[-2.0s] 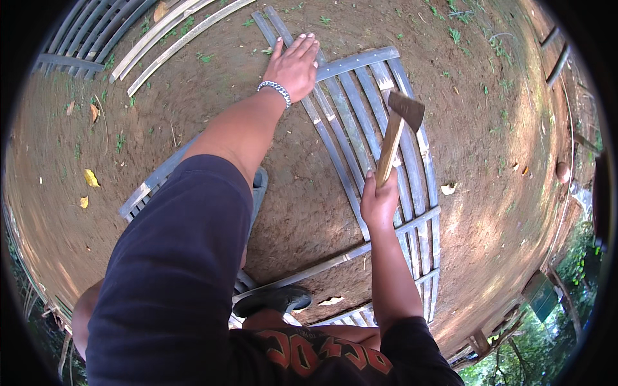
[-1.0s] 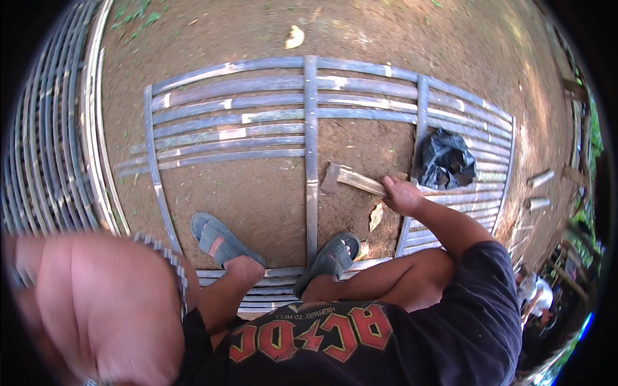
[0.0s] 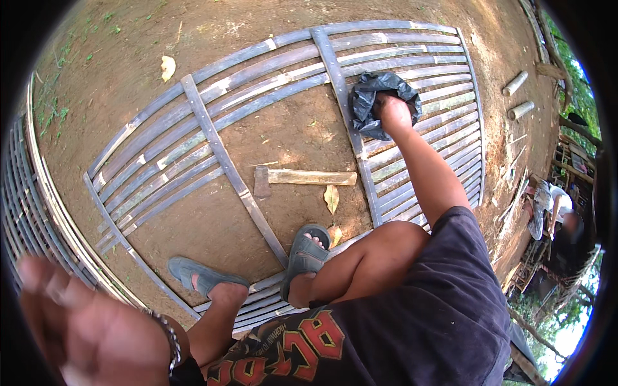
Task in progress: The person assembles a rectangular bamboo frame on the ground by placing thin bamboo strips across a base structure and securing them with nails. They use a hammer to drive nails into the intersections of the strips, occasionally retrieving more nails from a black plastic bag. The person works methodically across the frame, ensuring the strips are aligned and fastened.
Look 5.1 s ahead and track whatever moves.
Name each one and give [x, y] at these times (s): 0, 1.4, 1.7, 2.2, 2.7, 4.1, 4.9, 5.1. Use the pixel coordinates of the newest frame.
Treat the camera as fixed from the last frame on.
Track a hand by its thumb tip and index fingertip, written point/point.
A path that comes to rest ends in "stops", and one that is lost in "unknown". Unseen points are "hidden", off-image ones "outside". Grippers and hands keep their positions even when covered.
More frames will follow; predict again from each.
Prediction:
right hand: [375, 106]/[375, 100] [214, 202]/[212, 193] [206, 172]/[198, 170] [207, 165]/[198, 162] [206, 164]/[198, 162] unknown

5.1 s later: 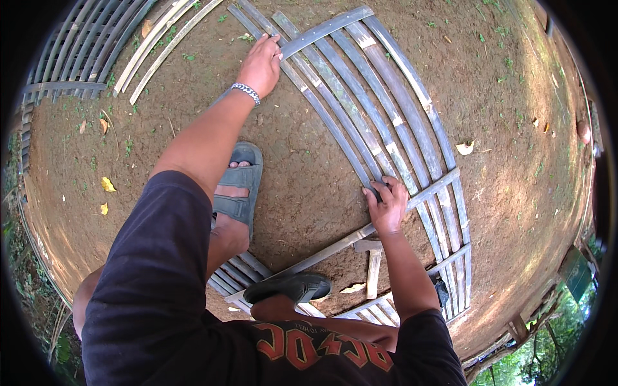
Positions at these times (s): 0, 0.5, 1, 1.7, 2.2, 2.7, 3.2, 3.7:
wooden-handled hatchet: [374, 265] [374, 265] [373, 265] [386, 270] [362, 140] [329, 67] [306, 58] [308, 63]
left hand: [278, 53]/[275, 52] [278, 53]/[276, 52] [278, 42]/[273, 41] [287, 53]/[286, 51] stops
right hand: [367, 192]/[374, 185] [368, 193]/[376, 184] [370, 277]/[382, 265] [381, 292]/[394, 283] [348, 184]/[353, 167] [329, 119]/[341, 97] [326, 108]/[332, 80] [326, 111]/[333, 83]

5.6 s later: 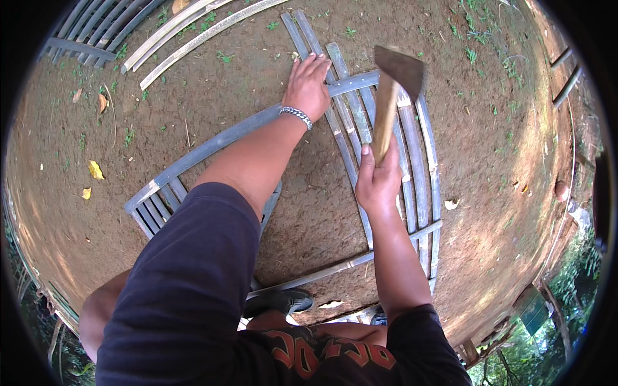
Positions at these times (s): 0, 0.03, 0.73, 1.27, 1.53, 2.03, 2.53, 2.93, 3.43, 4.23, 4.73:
wooden-handled hatchet: [388, 101] [399, 104] [394, 102] [367, 114] [401, 177] [355, 268] [350, 297] stops
left hand: [319, 83]/[329, 62] [319, 83]/[328, 62] [320, 81]/[330, 59] [318, 82]/[331, 61] [316, 80]/[328, 60] [307, 70]/[313, 49] outside outside outside [381, 310]/[371, 303] [374, 307]/[365, 300]
right hand: [366, 150]/[386, 129] [368, 150]/[390, 128] [366, 148]/[384, 127] [364, 152]/[375, 140] [383, 211]/[391, 201] [360, 293]/[368, 282] [352, 317]/[362, 313] [377, 309]/[377, 307] [385, 307]/[385, 306] [379, 314]/[377, 312] [386, 306]/[385, 305]

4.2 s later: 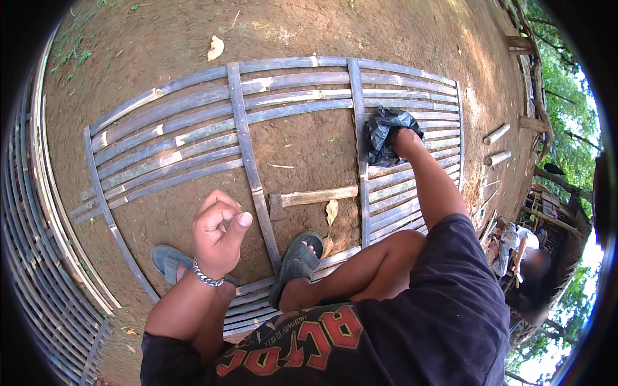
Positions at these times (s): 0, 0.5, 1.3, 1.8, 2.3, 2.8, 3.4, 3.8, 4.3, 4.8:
wooden-handled hatchet: [309, 198] [309, 198] [309, 198] [303, 197] [309, 192] [291, 194] [230, 219] [227, 220] [144, 209] [135, 210]
small metal nail: hidden hidden [269, 166] [141, 186] [108, 205] [110, 205] [108, 209] stops
left hand: [249, 215]/[238, 224] [263, 211]/[249, 220] [265, 171]/[268, 165] [138, 184]/[136, 187] [107, 207]/[106, 208] [109, 206]/[109, 208] [107, 210]/[107, 212] stops
right hand: [397, 141]/[395, 141] [384, 130]/[385, 130] [270, 170]/[270, 153] [328, 201]/[324, 186] [339, 198]/[333, 182] [326, 195]/[316, 179] [265, 219]/[253, 204] [261, 221]/[250, 206] [179, 200]/[160, 187] [167, 198]/[149, 184]

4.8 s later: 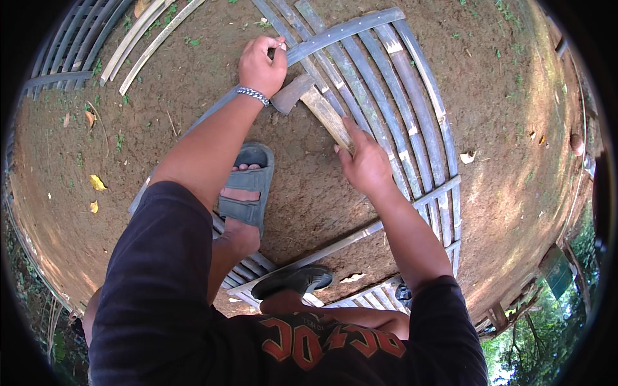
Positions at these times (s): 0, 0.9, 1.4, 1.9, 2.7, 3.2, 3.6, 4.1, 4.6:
wooden-handled hatchet: [318, 107] [314, 105] [314, 163] [332, 204] [349, 147] [335, 73] [328, 69] [328, 65] [324, 68]
small metal nail: [284, 44] [286, 46] [287, 46] [299, 52] [300, 49] stops
left hand: [282, 45]/[276, 46] [282, 47]/[278, 46] [285, 47]/[282, 45] [296, 52]/[294, 48] [298, 50]/[295, 47] [300, 51]/[298, 49] stops
right hand: [341, 149]/[348, 117] [336, 148]/[343, 116] [333, 206]/[341, 175] [342, 243]/[352, 217] [338, 199]/[349, 168] [346, 132]/[354, 103] [343, 124]/[350, 96] [342, 120]/[349, 92] [344, 120]/[348, 90]

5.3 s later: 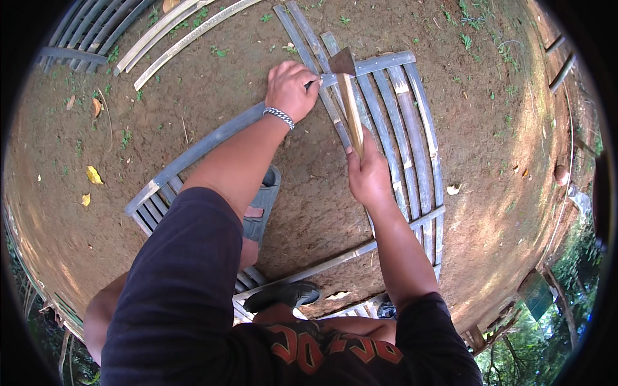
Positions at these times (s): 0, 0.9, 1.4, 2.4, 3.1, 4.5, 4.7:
wooden-handled hatchet: [348, 96] [386, 93] [337, 106] [376, 151] [401, 291] [397, 297] [396, 287]
left hand: [314, 82]/[314, 78] [301, 80]/[304, 59] [302, 80]/[306, 60] [297, 80]/[302, 61] [239, 114]/[232, 80] [323, 353]/[318, 336] [263, 331]/[260, 313]
right hand: [352, 149]/[361, 123] [356, 144]/[372, 118] [347, 151]/[355, 132] [368, 193]/[377, 180] [386, 324]/[387, 321] [377, 302]/[374, 301] [372, 296]/[376, 296]

